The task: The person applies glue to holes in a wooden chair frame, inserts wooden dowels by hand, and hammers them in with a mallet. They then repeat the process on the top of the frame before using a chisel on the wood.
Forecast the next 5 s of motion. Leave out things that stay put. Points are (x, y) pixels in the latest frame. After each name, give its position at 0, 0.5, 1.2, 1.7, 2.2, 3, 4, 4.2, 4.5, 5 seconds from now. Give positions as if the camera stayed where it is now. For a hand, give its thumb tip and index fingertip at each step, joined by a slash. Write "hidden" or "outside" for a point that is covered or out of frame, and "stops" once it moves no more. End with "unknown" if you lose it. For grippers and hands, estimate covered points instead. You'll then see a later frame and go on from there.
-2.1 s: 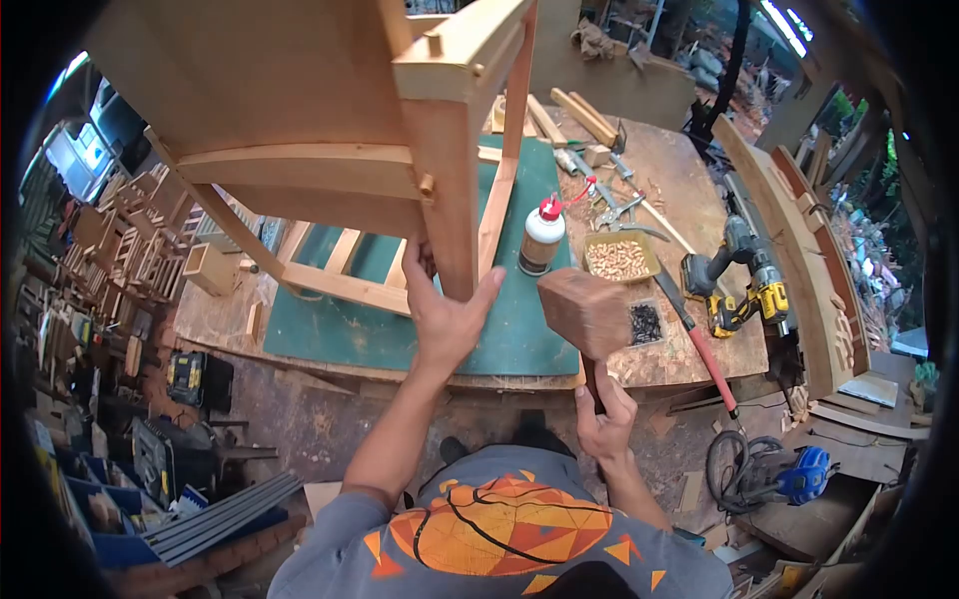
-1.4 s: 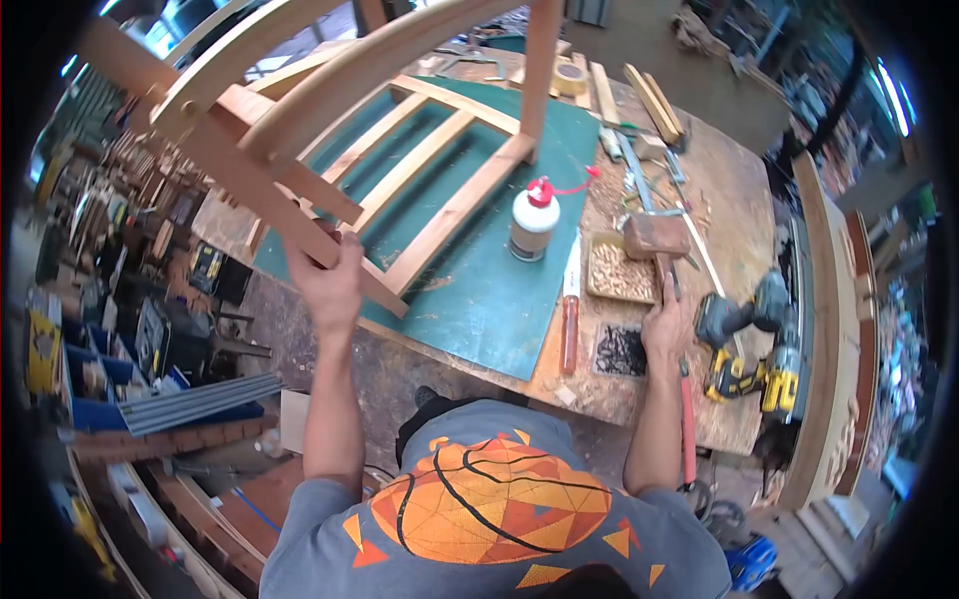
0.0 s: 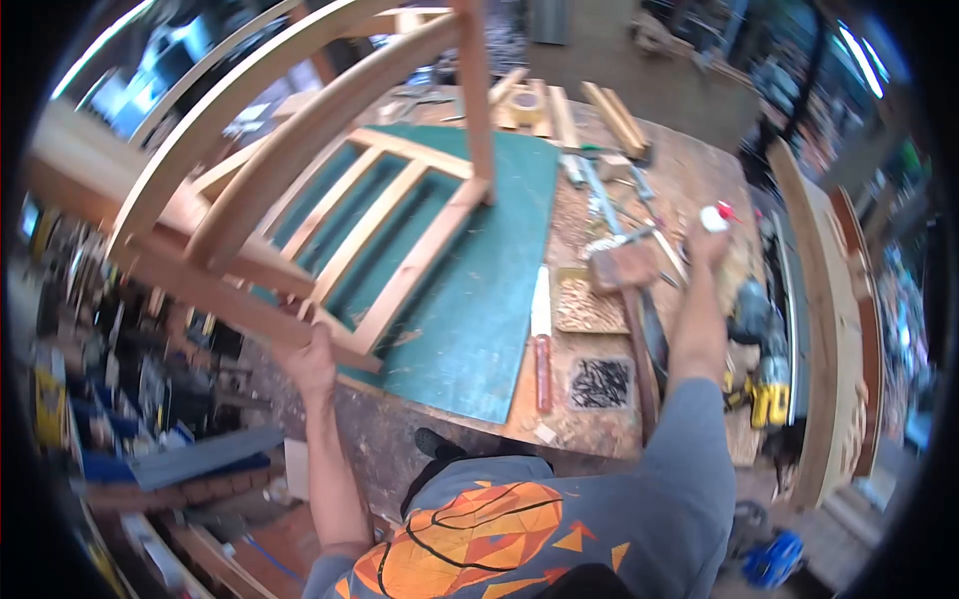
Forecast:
wooden chair frame: (300, 172) (302, 190) (332, 183) (306, 157) stops
white glue bottle with red cap: (710, 225) (706, 233) (706, 233) (706, 233) (706, 233) (713, 170) outside outside outside outside
left hand: (317, 322)/(295, 301) (320, 322)/(294, 299) (229, 285)/(223, 264) (269, 334)/(251, 324) (380, 342)/(343, 305) (290, 372)/(236, 337) (244, 183)/(195, 29) (246, 174)/(195, 29) (247, 179)/(207, 33) (248, 175)/(212, 50)
right hand: (698, 220)/(724, 220) (607, 192)/(638, 167) (441, 241)/(463, 222) (692, 315)/(663, 284) (714, 275)/(681, 248) (736, 165)/(715, 153) unknown

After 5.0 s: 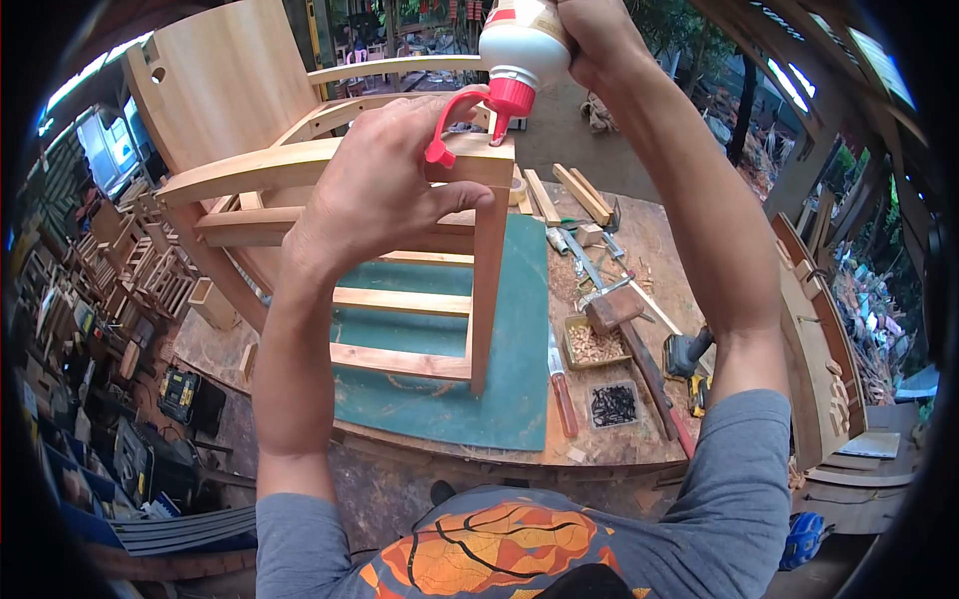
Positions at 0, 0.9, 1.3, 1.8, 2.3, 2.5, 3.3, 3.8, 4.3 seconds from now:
white glue bottle with red cap: (527, 36) (495, 27) outside (614, 152) (578, 163) (584, 158) (585, 203) (682, 276) (753, 443)
left hand: (483, 195)/(479, 102) (482, 193)/(478, 81) (492, 201)/(481, 76) (488, 220)/(492, 117) (493, 228)/(485, 130) (493, 229)/(487, 131) (492, 220)/(487, 133) (483, 209)/(484, 119) (593, 395)/(597, 381)
right hand: outside outside outside (663, 138)/(612, 112) (624, 156)/(577, 125) (632, 158)/(583, 116) (631, 215)/(595, 168) (718, 315)/(696, 236) (733, 444)/(733, 438)

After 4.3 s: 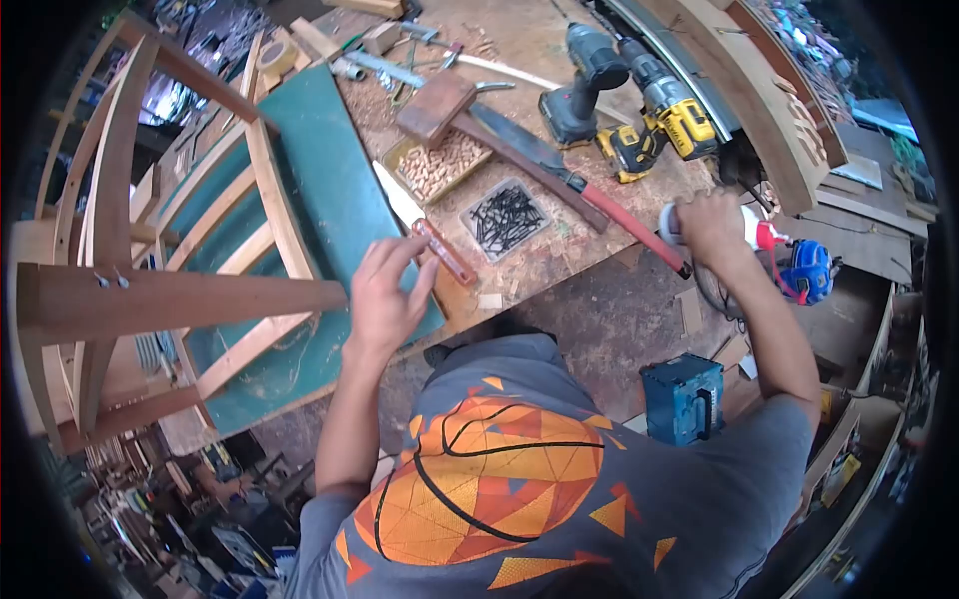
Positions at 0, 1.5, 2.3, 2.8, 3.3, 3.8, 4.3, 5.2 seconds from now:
wooden mallet: (439, 109) (443, 89) (400, 74) (462, 71) (474, 63) (407, 80) (264, 190) (210, 163)
white glue bottle with red cap: (719, 228) (696, 184) stops
small wooden dowel: hidden hidden (120, 263) (130, 282) hidden hidden hidden (119, 289)
left hand: (432, 264)/(425, 244) (430, 179)/(425, 183) (109, 272)/(115, 260) (120, 285)/(132, 280) (109, 282)/(122, 283) (109, 286)/(115, 294) (98, 307)/(102, 288) unknown
right hand: (691, 223)/(688, 213) (533, 175)/(526, 138) (430, 244)/(419, 202) (441, 250)/(436, 220) (437, 250)/(434, 210) (398, 271)/(379, 244) (332, 341)/(310, 337) (295, 343)/(280, 341)

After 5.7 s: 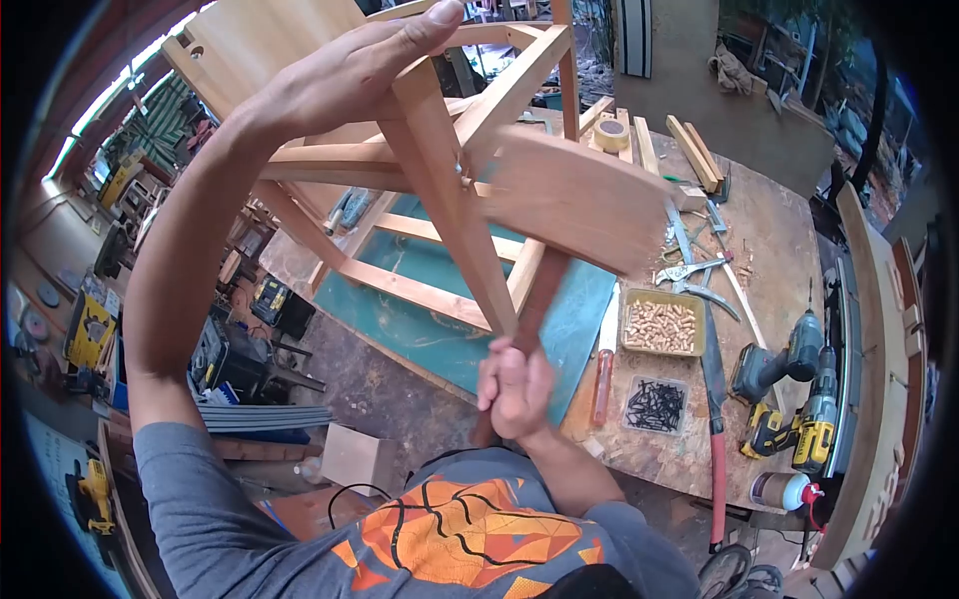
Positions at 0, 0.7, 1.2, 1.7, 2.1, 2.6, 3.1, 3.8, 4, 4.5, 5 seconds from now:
wooden mallet: (572, 202) (810, 401) (796, 400) (794, 405) (776, 378) (711, 312) (746, 342) (544, 221) (597, 238) (624, 238) (757, 303)
small wooden dowel: hidden hidden hidden hidden hidden hidden hidden hidden (466, 167) (470, 177) (513, 273)
left hand: (434, 14)/(435, 26) (642, 320)/(639, 321) (652, 319)/(648, 314) (663, 328)/(666, 326) (666, 324)/(684, 314) (462, 167)/(482, 150) (501, 168)/(521, 155) (447, 155)/(514, 105) (449, 169)/(520, 109) (451, 156)/(548, 90) (545, 350)/(568, 324)
right hand: (511, 352)/(492, 345) (736, 454)/(734, 445) (722, 453)/(722, 447) (721, 457)/(722, 450) (704, 437)/(707, 430) (642, 390)/(647, 381) (658, 400)/(664, 391) (519, 340)/(510, 321) (541, 344)/(528, 325) (555, 347)/(538, 332) (677, 365)/(663, 346)

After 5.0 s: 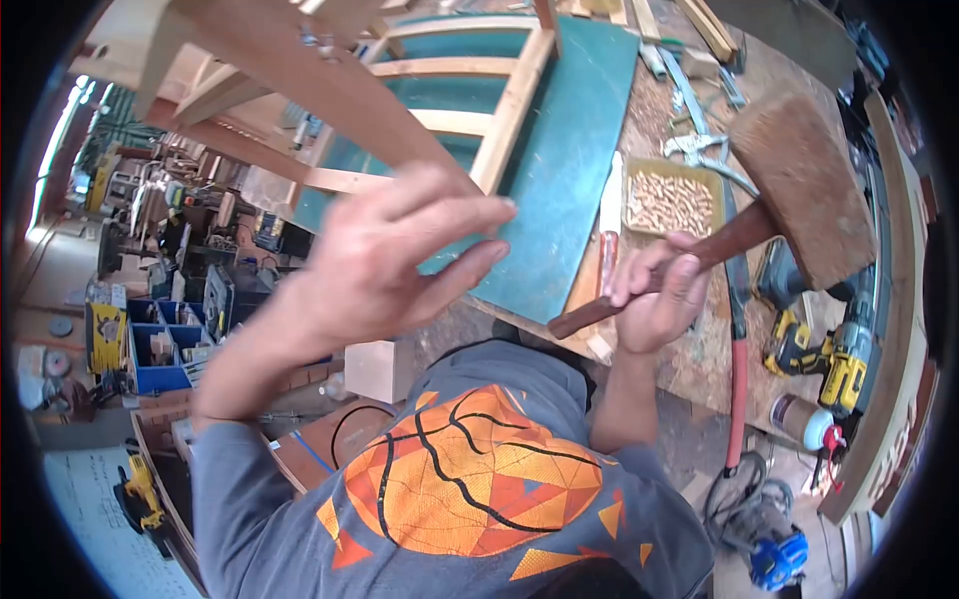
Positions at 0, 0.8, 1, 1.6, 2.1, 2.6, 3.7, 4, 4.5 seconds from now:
wooden mallet: (802, 192) (790, 207) (783, 209) (748, 191) (746, 217) (731, 230) (485, 85) (630, 129) (570, 61)
small wooden dowel: (449, 145) (523, 221) (510, 207) (445, 140) (321, 34) (318, 36) (314, 37) (294, 50) (294, 50)
left hand: (487, 247)/(510, 208) (519, 223)/(516, 218) (524, 230)/(521, 226) (335, 80)/(352, 45) (327, 8)/(339, 2) (319, 36)/(344, 24) (283, 32)/outside unknown
right hand: (691, 263)/(671, 235) (717, 299)/(702, 281) (709, 303)/(697, 286) (668, 285)/(662, 268) (646, 297)/(645, 282) (612, 295)/(618, 278) (453, 246)/(438, 227) (487, 260)/(464, 235) (444, 231)/(432, 206)

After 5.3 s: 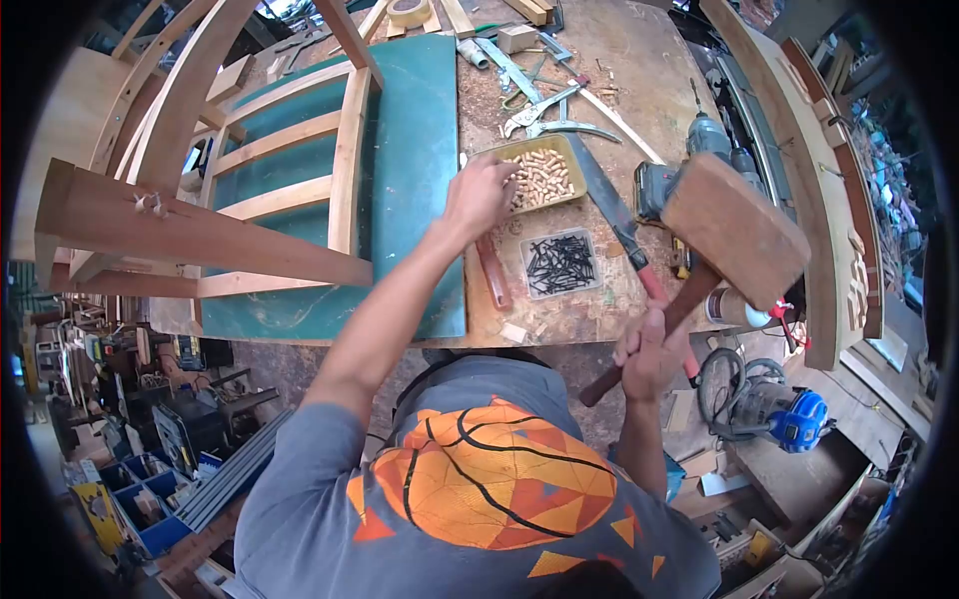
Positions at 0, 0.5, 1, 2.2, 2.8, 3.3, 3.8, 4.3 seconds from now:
wooden mallet: (734, 232) (719, 215) (686, 160) (338, 284) (402, 441) (390, 447) (375, 433) (236, 507)
left hand: (511, 180)/(514, 172) (513, 181)/(511, 184) (207, 385)/(160, 394) (339, 362)/(340, 354) (415, 456)/(414, 437) (401, 438)/(402, 438) (387, 428)/(389, 428) (249, 497)/(258, 493)
right hand: (655, 310)/(647, 302) (653, 293)/(647, 289) (590, 267)/(591, 263) (379, 381)/(384, 375) (434, 443)/(424, 429) (466, 332)/(465, 333) (453, 347)/(455, 345) (204, 505)/(199, 508)

